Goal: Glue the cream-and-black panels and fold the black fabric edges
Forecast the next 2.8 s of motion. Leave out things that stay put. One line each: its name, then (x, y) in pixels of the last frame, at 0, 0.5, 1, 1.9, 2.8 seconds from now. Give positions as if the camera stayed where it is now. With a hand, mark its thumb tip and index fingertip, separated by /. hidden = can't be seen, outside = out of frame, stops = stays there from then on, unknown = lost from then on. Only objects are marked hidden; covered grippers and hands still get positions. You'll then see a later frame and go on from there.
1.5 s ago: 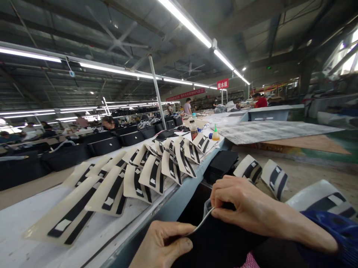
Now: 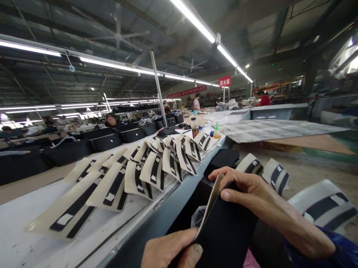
cream panel with black fabric: (224, 227) (226, 224) (221, 225) (203, 212) (200, 217)
right hand: (219, 193)/(224, 200) (213, 190)/(218, 196) (212, 198)/(219, 205) (214, 218)/(195, 204) (204, 218)/(196, 206)

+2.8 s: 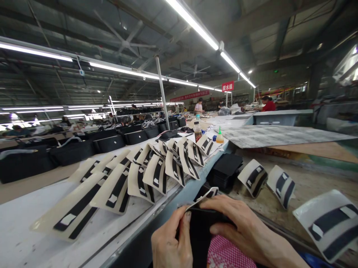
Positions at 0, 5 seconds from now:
cream panel with black fabric: (204, 222) (208, 230)
left hand: (187, 214)/(193, 208) (179, 213)/(187, 212)
right hand: (209, 223)/(201, 211) (228, 201)/(226, 200)

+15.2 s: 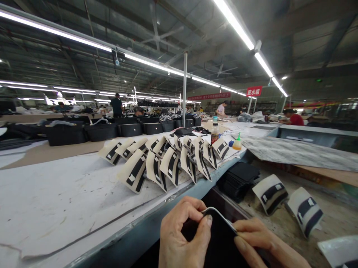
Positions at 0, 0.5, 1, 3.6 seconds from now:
cream panel with black strips: (217, 238) (219, 236) (224, 240) (220, 221)
left hand: (203, 216)/(204, 235) (208, 213)/(198, 226) (223, 218)/(226, 233) (197, 209)/(200, 221)

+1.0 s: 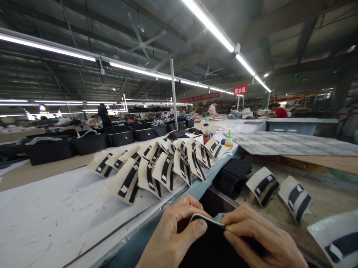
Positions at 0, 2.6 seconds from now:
cream panel with black strips: (211, 241) (213, 221)
left hand: (208, 219)/(213, 234) (188, 213)/(193, 225)
right hand: (228, 232)/(229, 243) (241, 238)/(246, 248)

